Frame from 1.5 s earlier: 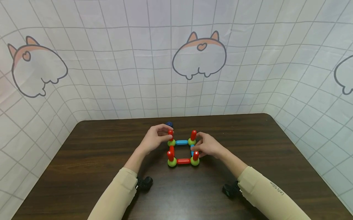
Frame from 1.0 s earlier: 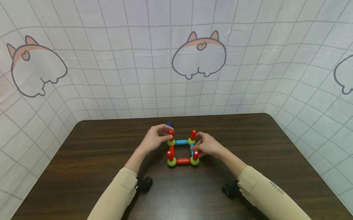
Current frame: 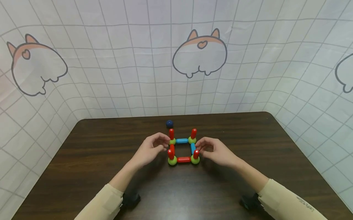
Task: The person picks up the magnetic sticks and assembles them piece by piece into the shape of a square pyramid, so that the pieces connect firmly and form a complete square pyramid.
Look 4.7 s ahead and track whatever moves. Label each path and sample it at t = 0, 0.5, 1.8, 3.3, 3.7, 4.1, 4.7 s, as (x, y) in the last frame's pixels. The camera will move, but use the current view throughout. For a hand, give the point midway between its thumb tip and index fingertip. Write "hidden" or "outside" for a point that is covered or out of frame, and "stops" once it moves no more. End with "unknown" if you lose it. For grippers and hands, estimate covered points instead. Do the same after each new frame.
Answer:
red magnetic stick: (171, 155) (171, 154) (174, 152) (177, 150) stops
red magnetic stick: (196, 154) (196, 153) (193, 151) (191, 150) stops
left hand: (167, 142) (172, 152) (176, 149) stops
right hand: (197, 148) (194, 152) (191, 148) stops

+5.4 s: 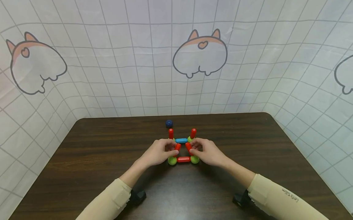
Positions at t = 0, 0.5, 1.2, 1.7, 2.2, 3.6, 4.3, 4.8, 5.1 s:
red magnetic stick: (170, 133) (170, 133) (170, 133) (170, 133) (172, 134) (175, 136) stops
left hand: (178, 148) (178, 148) (177, 146) (171, 134) (173, 134) (176, 136) stops
right hand: (189, 147) (189, 147) (190, 146) (195, 134) (192, 134) (191, 136) stops

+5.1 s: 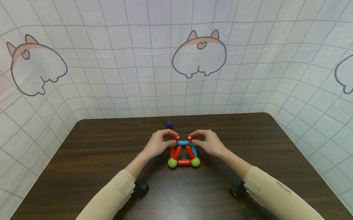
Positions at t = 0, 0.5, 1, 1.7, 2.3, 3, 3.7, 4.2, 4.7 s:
left hand: (177, 138) (177, 140) (178, 141) (178, 141) (179, 141) (178, 141) (167, 127) (168, 123) (171, 124)
right hand: (189, 138) (189, 139) (188, 140) (187, 140) (187, 141) (191, 140) (193, 145) stops

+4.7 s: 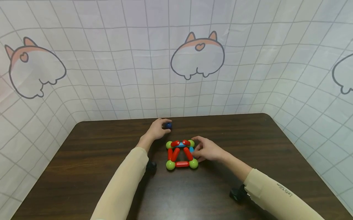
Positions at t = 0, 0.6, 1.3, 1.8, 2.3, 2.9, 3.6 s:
dark blue magnetic ball: (168, 125) (164, 129) (162, 127) (164, 128) (171, 131) (177, 137) (180, 142)
left hand: (170, 125) (167, 128) (165, 125) (166, 126) (173, 129) (179, 136) (181, 140)

